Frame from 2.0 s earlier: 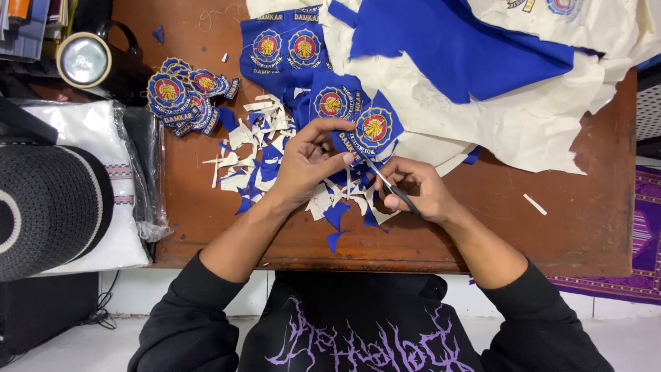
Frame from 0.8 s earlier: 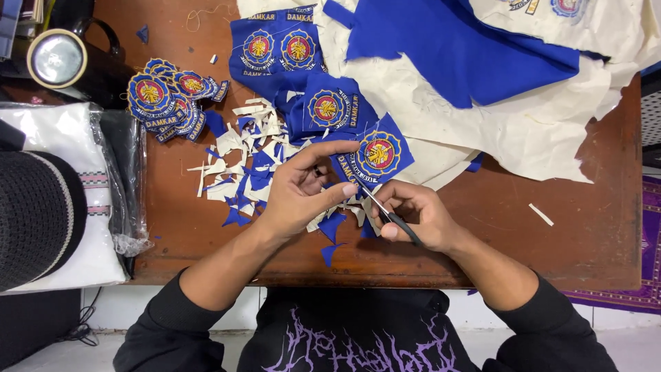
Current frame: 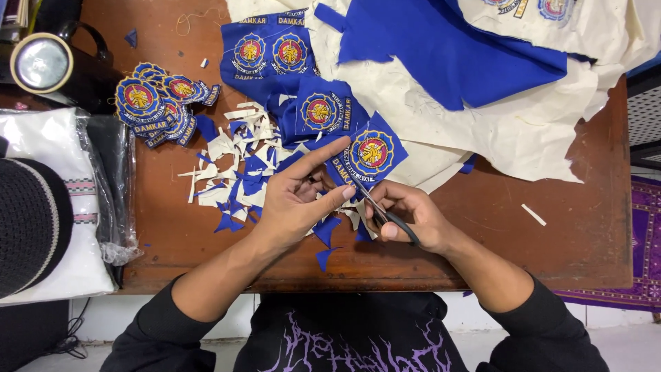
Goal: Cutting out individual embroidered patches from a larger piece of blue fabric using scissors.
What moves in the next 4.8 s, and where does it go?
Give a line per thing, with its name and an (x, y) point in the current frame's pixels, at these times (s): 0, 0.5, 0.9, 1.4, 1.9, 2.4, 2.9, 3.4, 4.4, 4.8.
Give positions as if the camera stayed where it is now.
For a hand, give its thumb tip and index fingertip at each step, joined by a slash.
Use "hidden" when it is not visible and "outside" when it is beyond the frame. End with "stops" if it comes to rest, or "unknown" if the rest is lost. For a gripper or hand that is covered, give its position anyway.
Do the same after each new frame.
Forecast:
blue embroidered DAMKAR patch: (369, 155) (370, 156) (370, 155) (370, 156) (369, 156) (368, 157) (375, 162) (375, 164) stops
left hand: (360, 191)/(347, 137) (357, 192)/(344, 140) (355, 192)/(341, 139) (352, 194)/(338, 140) (353, 194)/(340, 140) (355, 192)/(341, 137) (358, 202)/(345, 146) (357, 203)/(346, 148) (356, 202)/(343, 147) (362, 207)/(352, 146)

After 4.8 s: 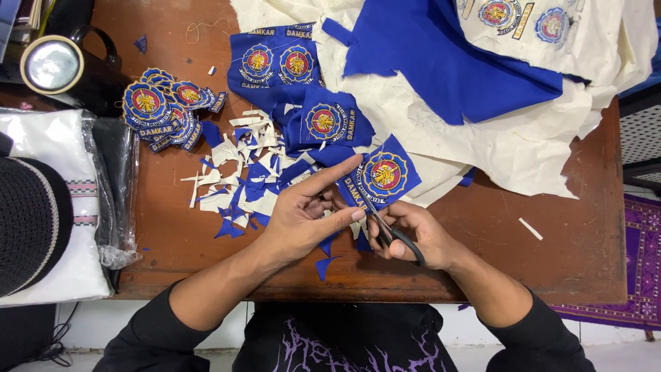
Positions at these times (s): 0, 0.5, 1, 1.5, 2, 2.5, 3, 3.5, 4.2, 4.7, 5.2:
black-handled scissors: (383, 226) (383, 226) (382, 226) (381, 225) (384, 223) (386, 224) (388, 224) (376, 216) (369, 189) (375, 188) (379, 179)
blue embroidered DAMKAR patch: (381, 177) (380, 177) (379, 177) (374, 168) (363, 166) (345, 182) (354, 182) (342, 168) (332, 151) (337, 145) (311, 129)
left hand: (366, 215)/(358, 156) (362, 214)/(354, 158) (360, 215)/(351, 159) (342, 199)/(338, 162) (345, 192)/(333, 160) (357, 204)/(356, 199) (354, 192)/(350, 214) (346, 180)/(353, 188) (359, 173)/(330, 137) (347, 159)/(342, 144) (318, 138)/(322, 141)
right hand: (390, 250)/(373, 232) (387, 248)/(372, 232) (385, 250)/(372, 231) (379, 247)/(367, 228) (383, 246)/(373, 224) (389, 246)/(372, 226) (388, 239)/(373, 217) (365, 237)/(359, 206) (364, 200)/(368, 177) (371, 200)/(372, 174) (374, 196)/(379, 172)

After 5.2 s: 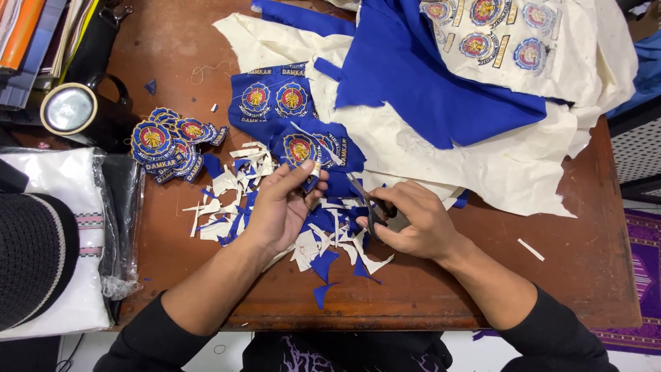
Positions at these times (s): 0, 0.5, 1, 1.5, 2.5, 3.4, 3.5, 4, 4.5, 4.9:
black-handled scissors: (370, 203) (388, 202) (388, 206) (383, 223) (388, 224) (376, 212) (375, 213) (374, 217) (370, 217) (373, 225)
blue embroidered DAMKAR patch: (304, 156) (347, 193) (356, 190) (356, 218) (350, 226) (344, 212) (342, 212) (321, 194) (319, 201) (325, 204)
left hand: (310, 165)/(315, 167) (366, 202)/(350, 198) (377, 240)/(353, 216) (370, 241)/(357, 235) (367, 236)/(362, 225) (359, 224)/(355, 218) (358, 218)/(355, 216) (341, 196)/(334, 187) (335, 204)/(327, 198) (340, 207)/(331, 204)
right hand: (366, 218)/(369, 196) (371, 210)/(379, 181) (372, 210)/(381, 186) (366, 235)/(368, 207) (369, 230)/(373, 206) (365, 225)/(369, 192) (365, 225)/(367, 193) (365, 240)/(364, 211) (363, 232)/(353, 200) (367, 238)/(352, 207)

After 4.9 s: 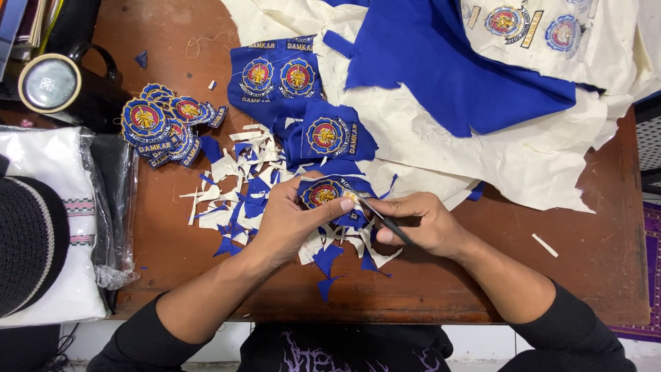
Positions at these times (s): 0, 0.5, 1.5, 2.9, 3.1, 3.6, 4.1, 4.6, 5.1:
blue embroidered DAMKAR patch: (334, 197) (332, 197) (331, 203) (336, 210) (335, 210) (335, 209) (334, 209) (337, 213) (342, 217)
left hand: (350, 202)/(340, 197) (351, 198)/(342, 194) (349, 200)/(339, 195) (354, 205)/(343, 203) (354, 205)/(343, 203) (354, 204)/(342, 204) (354, 204)/(342, 204) (357, 209)/(344, 210) (361, 218)/(347, 216)
right hand: (378, 234)/(362, 201) (384, 234)/(367, 204) (372, 239)/(353, 210) (370, 243)/(353, 215) (371, 243)/(355, 216) (369, 242)/(354, 211) (368, 244)/(355, 211) (371, 250)/(351, 221) (371, 248)/(348, 218)

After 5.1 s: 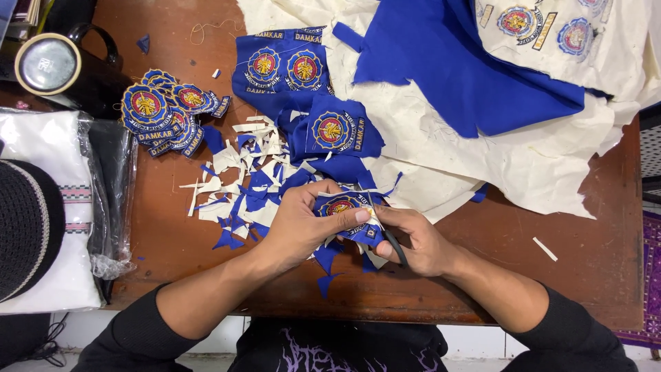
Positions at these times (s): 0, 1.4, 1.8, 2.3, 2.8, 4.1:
black-handled scissors: (382, 228) (378, 224) (375, 234) (377, 218) (377, 236) (376, 215)
blue embroidered DAMKAR patch: (347, 214) (339, 204) (324, 192) (328, 189) (329, 193) (331, 199)
left hand: (366, 215)/(352, 213) (350, 187)/(348, 184) (327, 177)/(326, 183) (324, 175)/(323, 166) (328, 179)/(323, 177) (337, 186)/(322, 179)
right hand: (375, 246)/(353, 215) (378, 242)/(354, 220) (372, 255)/(363, 220) (374, 238)/(368, 212) (370, 260)/(366, 222) (368, 230)/(376, 202)

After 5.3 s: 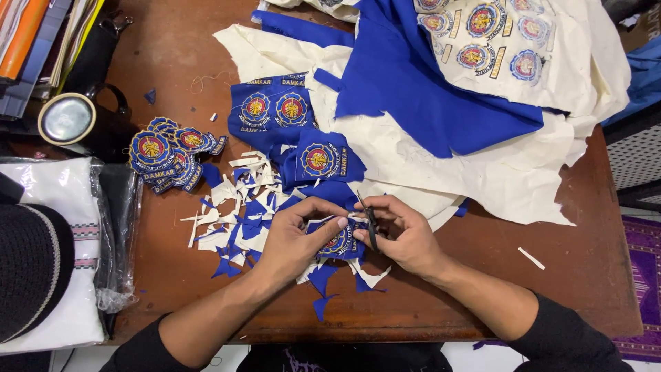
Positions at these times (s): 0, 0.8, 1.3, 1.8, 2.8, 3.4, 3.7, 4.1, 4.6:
black-handled scissors: (370, 220) (371, 220) (368, 232) (364, 228) (373, 236) (370, 235) stops
blue embroidered DAMKAR patch: (336, 237) (339, 248) (332, 227) (326, 228) (328, 219) (332, 223) (331, 229) (331, 229) (336, 233)
left hand: (346, 219)/(346, 210) (342, 223)/(352, 219) (328, 208)/(331, 203) (319, 203)/(329, 200) (332, 215)/(333, 215) (333, 218)/(332, 224) (335, 217)/(336, 224) (335, 220)/(337, 225) (340, 222)/(339, 236)
right hand: (357, 232)/(358, 200) (356, 231)/(358, 203) (364, 251)/(368, 216) (369, 250)/(365, 223) (367, 250)/(366, 234) (365, 253)/(364, 240) stops

